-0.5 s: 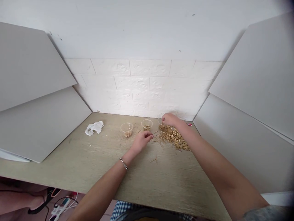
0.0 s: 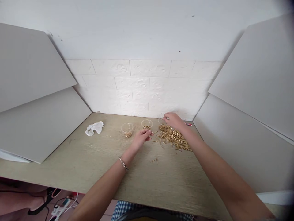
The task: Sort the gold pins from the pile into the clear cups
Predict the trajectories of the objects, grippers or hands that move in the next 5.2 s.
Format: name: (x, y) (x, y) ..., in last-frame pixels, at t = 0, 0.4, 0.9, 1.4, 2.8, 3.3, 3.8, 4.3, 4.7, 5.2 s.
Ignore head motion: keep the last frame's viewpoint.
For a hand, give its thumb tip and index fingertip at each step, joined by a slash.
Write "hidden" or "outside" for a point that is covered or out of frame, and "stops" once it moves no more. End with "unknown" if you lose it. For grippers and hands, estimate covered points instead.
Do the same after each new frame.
left hand: (153, 131)/(152, 134) (152, 130)/(152, 132) (154, 131)/(154, 139) (158, 135)/(158, 136) (155, 136)/(156, 138) (155, 137)/(156, 141) (155, 137)/(156, 140) (155, 137)/(156, 141) (155, 136)/(156, 138) (153, 132)/(153, 125)
right hand: (164, 120)/(163, 121) (160, 133)/(158, 132) (161, 134)/(159, 136) (162, 137)/(159, 137) (161, 138)/(158, 139) (160, 140)/(157, 140) (160, 139)/(157, 140) (160, 139)/(157, 140) (159, 138)/(157, 138) (160, 136)/(159, 136)

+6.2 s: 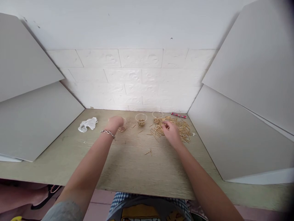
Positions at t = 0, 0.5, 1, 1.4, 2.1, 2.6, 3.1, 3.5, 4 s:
left hand: (122, 130)/(121, 128) (122, 127)/(120, 126) (123, 121)/(122, 122) (141, 122)/(143, 121) (130, 119)/(131, 117) (142, 129)/(142, 128) (147, 128)/(146, 129) (148, 128)/(150, 129) (148, 129)/(152, 129)
right hand: (163, 125)/(161, 123) (162, 127)/(159, 126) (160, 129)/(157, 128) (153, 120)/(149, 119) (141, 120)/(142, 119) (153, 125)/(152, 127) (153, 127)/(154, 134) (147, 131)/(146, 132) (149, 129)/(148, 130)

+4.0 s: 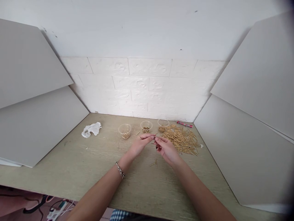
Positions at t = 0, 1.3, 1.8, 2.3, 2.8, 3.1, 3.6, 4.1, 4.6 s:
right hand: (156, 138)/(154, 140) (156, 138)/(154, 138) (156, 139)/(154, 139) (155, 140)/(154, 140) (156, 140)/(153, 141) (156, 141)/(153, 142) (156, 140)/(154, 141) (157, 140)/(157, 145) (156, 139)/(154, 140)

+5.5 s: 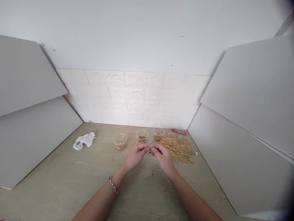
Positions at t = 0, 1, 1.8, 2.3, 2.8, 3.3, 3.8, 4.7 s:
left hand: (151, 148)/(152, 154) (149, 149)/(151, 154) (148, 151)/(150, 154) (149, 150)/(151, 153) (150, 147)/(151, 149) (149, 148)/(152, 152) (144, 142)/(147, 149) (144, 142)/(147, 147)
right hand: (151, 148)/(150, 149) (152, 150)/(150, 151) (152, 150)/(150, 153) (152, 150)/(149, 151) (152, 149)/(148, 146) (152, 149)/(150, 151) (149, 155)/(148, 158) (149, 155)/(149, 158)

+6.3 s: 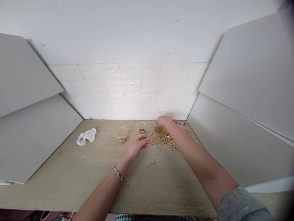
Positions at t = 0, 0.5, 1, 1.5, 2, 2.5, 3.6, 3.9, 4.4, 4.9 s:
gold pin: hidden hidden (157, 119) (153, 139) stops
left hand: (151, 138)/(149, 139) (147, 133)/(145, 141) (148, 136)/(148, 137) (151, 140)/(151, 137) (151, 140)/(150, 138) (151, 140)/(150, 137) (151, 137)/(151, 141) (151, 137)/(151, 142) (150, 137)/(151, 143) (151, 138)/(151, 145)
right hand: (158, 128)/(159, 126) (158, 128)/(158, 125) (159, 122)/(157, 123) (155, 139)/(153, 139) (154, 140)/(154, 140) (155, 139)/(152, 140) (154, 138)/(152, 138) (154, 139)/(153, 139) stops

